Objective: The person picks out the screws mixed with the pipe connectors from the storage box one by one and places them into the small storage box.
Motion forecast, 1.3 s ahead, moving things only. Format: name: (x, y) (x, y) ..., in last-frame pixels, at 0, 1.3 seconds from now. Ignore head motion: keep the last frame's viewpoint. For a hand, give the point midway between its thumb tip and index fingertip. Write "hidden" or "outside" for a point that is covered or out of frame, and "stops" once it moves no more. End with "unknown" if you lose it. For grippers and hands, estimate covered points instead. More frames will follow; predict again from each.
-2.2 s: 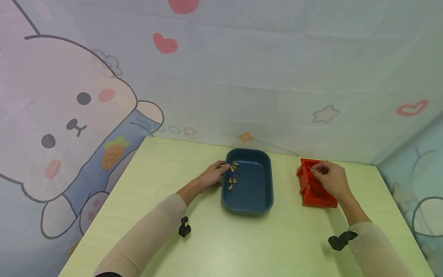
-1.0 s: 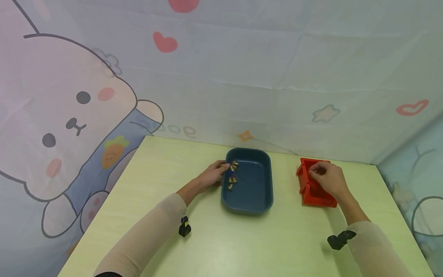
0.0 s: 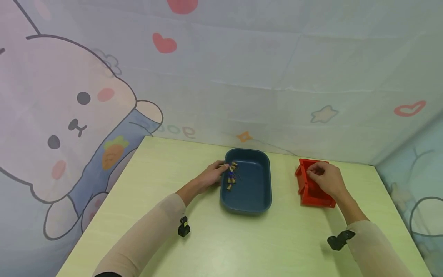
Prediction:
right hand: (302, 170) (289, 163)

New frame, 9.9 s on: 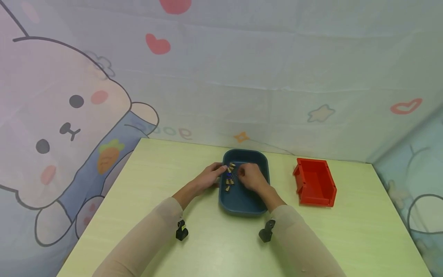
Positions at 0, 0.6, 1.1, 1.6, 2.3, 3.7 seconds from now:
small dark screw: hidden hidden hidden hidden (236, 167) (251, 170)
right hand: (237, 173) (237, 173) (238, 175) (238, 172) (236, 166) (250, 170)

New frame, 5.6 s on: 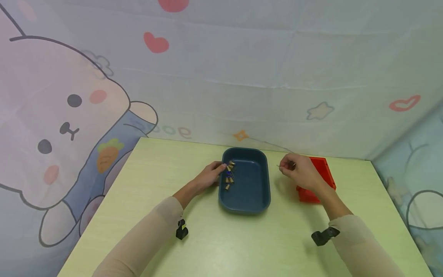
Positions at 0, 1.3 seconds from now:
small dark screw: (279, 166) (295, 167)
right hand: (275, 167) (292, 168)

